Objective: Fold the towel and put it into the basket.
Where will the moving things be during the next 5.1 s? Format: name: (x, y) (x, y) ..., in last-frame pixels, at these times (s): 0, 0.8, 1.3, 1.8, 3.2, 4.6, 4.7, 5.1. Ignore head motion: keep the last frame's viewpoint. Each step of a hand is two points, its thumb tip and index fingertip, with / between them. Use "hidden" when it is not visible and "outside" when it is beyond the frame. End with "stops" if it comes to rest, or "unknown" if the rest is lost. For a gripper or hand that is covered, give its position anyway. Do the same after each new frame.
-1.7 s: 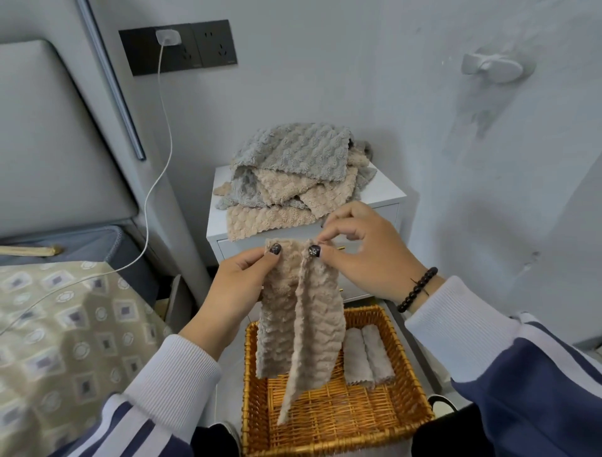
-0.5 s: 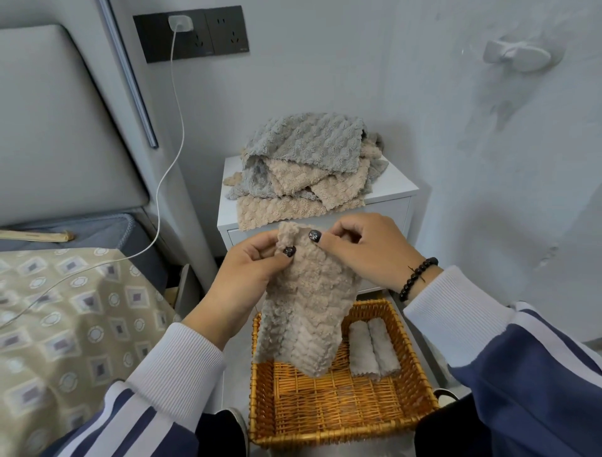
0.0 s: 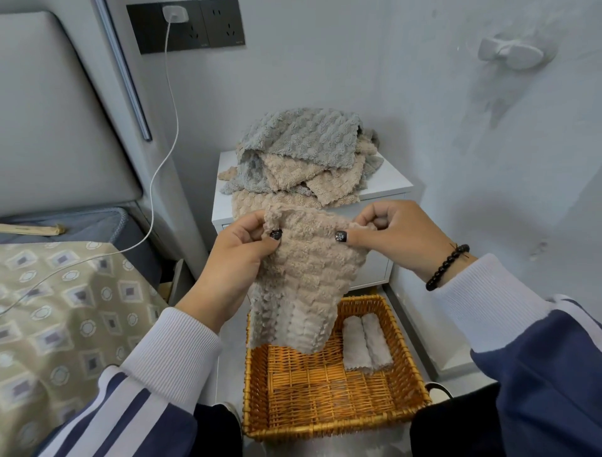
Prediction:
beige textured towel: (303, 275) (347, 304) (325, 293) (333, 272) (348, 256) (339, 334) (338, 334) (349, 279)
left hand: (275, 243)/(290, 216) (340, 266)/(337, 252) (306, 226)/(305, 229) (252, 213)/(256, 218) (356, 274)/(348, 237) (330, 300)/(352, 299) (327, 304)/(351, 299) (301, 272)/(310, 262)
right hand: (340, 238)/(351, 236) (341, 246)/(344, 225) (326, 293)/(330, 270) (372, 249)/(378, 259) (359, 223)/(355, 218) (334, 274)/(329, 275) (334, 275)/(328, 274) (400, 195)/(398, 188)

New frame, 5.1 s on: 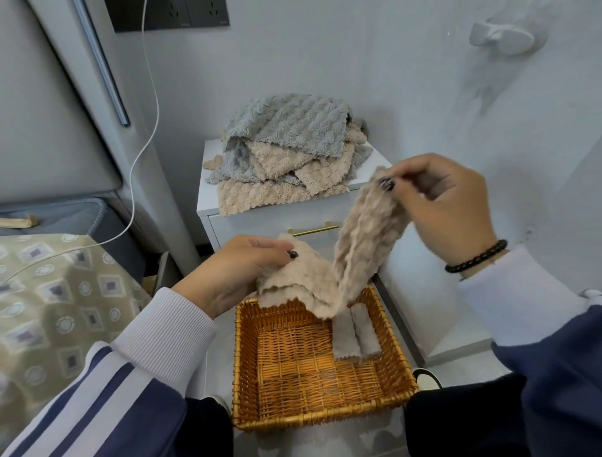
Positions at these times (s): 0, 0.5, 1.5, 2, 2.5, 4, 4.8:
beige textured towel: (339, 269) (331, 236) (321, 310) (316, 267) (330, 310) (312, 258) (334, 281)
left hand: (290, 263)/(299, 253) (261, 251)/(267, 216) (306, 229)/(329, 266) (285, 260)/(305, 242) (307, 254)/(317, 242) (297, 240)/(298, 220) (307, 251)/(317, 258)
right hand: (390, 183)/(388, 174) (451, 167)/(454, 162) (314, 241)/(323, 218) (354, 231)/(343, 211) (344, 281)/(334, 261) (325, 247)/(325, 229) (343, 247)/(348, 221)

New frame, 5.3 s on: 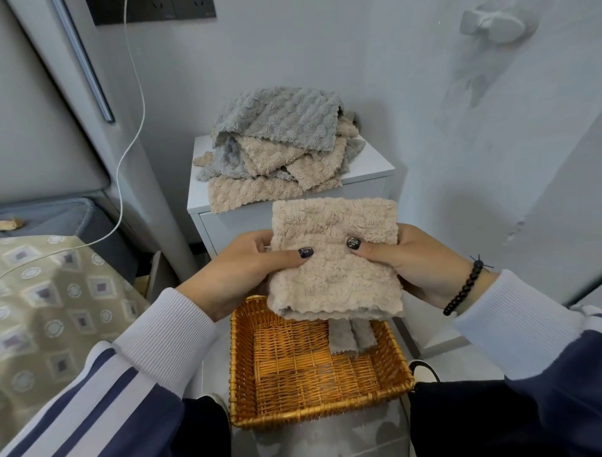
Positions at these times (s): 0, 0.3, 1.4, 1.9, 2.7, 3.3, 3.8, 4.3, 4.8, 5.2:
beige textured towel: (334, 259) (342, 256) (342, 287) (353, 320) (358, 340) (361, 355) (361, 359) (359, 346) (371, 372) (375, 351)
left hand: (316, 260)/(313, 245) (305, 255)/(313, 240) (313, 285)/(314, 266) (340, 309)/(342, 272) (349, 342)/(351, 335) (346, 337)/(367, 319) (344, 324)/(361, 318) (340, 327)/(362, 317) (351, 335)/(376, 326) (358, 336)/(377, 326)
right hand: (352, 247)/(338, 234) (363, 252)/(340, 239) (356, 287)/(359, 267) (348, 325)/(341, 303) (360, 354)/(368, 344) (365, 369)/(373, 358) (370, 375)/(377, 363) (361, 352)/(375, 338) (373, 381)/(358, 367) (380, 385)/(366, 363)

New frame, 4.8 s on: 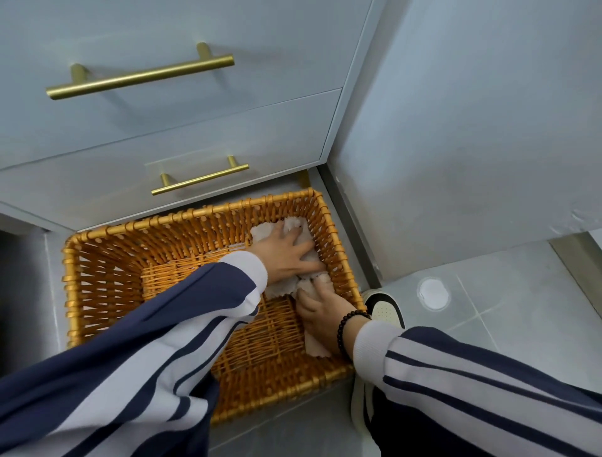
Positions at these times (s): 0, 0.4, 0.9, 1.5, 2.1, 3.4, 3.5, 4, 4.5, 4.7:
beige textured towel: (315, 325) (323, 290) (327, 287) (343, 427) stops
left hand: (290, 272)/(327, 256) (299, 272)/(327, 254) (275, 270)/(319, 246) (221, 281)/(268, 238) unknown
right hand: (317, 332)/(297, 311) (326, 330)/(309, 300) (319, 329)/(305, 304) (372, 251)/(369, 245) (203, 117)/(253, 128) unknown

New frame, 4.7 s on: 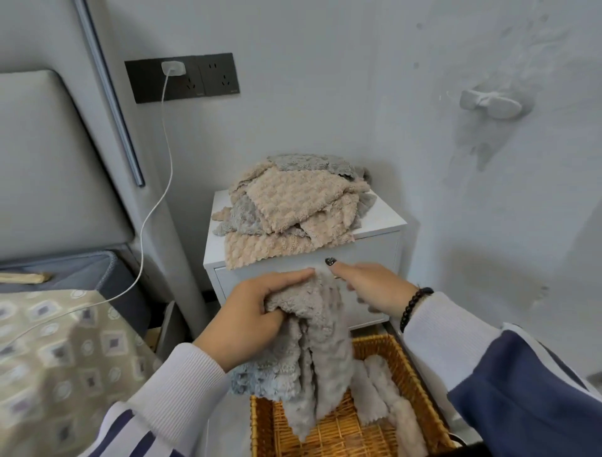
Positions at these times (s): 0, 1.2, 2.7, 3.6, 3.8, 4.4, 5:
gray textured towel: (303, 344) (326, 307) (280, 329) (284, 315) (288, 328) (305, 334) (294, 322)
left hand: (280, 306)/(316, 268) (252, 313)/(250, 302) (256, 288)/(260, 243) (267, 281)/(272, 243) (272, 282)/(277, 244) (292, 296)/(299, 251) (269, 280)/(280, 245)
right hand: (326, 259)/(338, 288) (365, 230)/(382, 244) (329, 291)/(302, 286) (286, 260)/(290, 264) (284, 270)/(284, 267) (292, 272)/(300, 270) (320, 286)/(335, 291)

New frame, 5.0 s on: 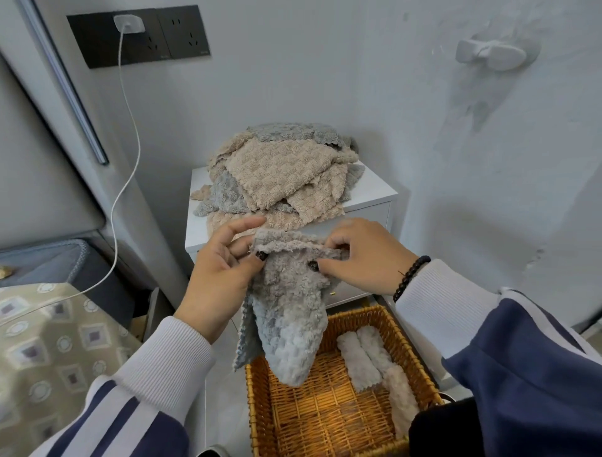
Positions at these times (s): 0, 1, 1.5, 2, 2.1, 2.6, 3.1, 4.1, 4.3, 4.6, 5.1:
gray textured towel: (287, 302) (317, 268) (316, 271) (305, 281) (304, 282) (321, 322) (284, 306) (308, 279) (306, 275) (292, 276) (279, 289)
left hand: (258, 260)/(267, 221) (267, 247)/(273, 248) (263, 243)/(270, 232) (245, 238)/(249, 214) (247, 231)/(261, 219) (300, 261)/(293, 274) (223, 215)/(231, 227) (236, 243)/(234, 260) (243, 236)/(246, 234) (268, 237)/(270, 246) (264, 228)/(263, 245)
right hand: (313, 262)/(329, 267) (338, 224)/(342, 215) (342, 222)/(344, 213) (321, 223)/(329, 218) (311, 226)/(326, 226) (293, 240)/(313, 255) (292, 313)/(289, 287) (359, 238)/(378, 247) (351, 227)/(375, 243) (308, 246)/(308, 239) (289, 254)/(276, 218)

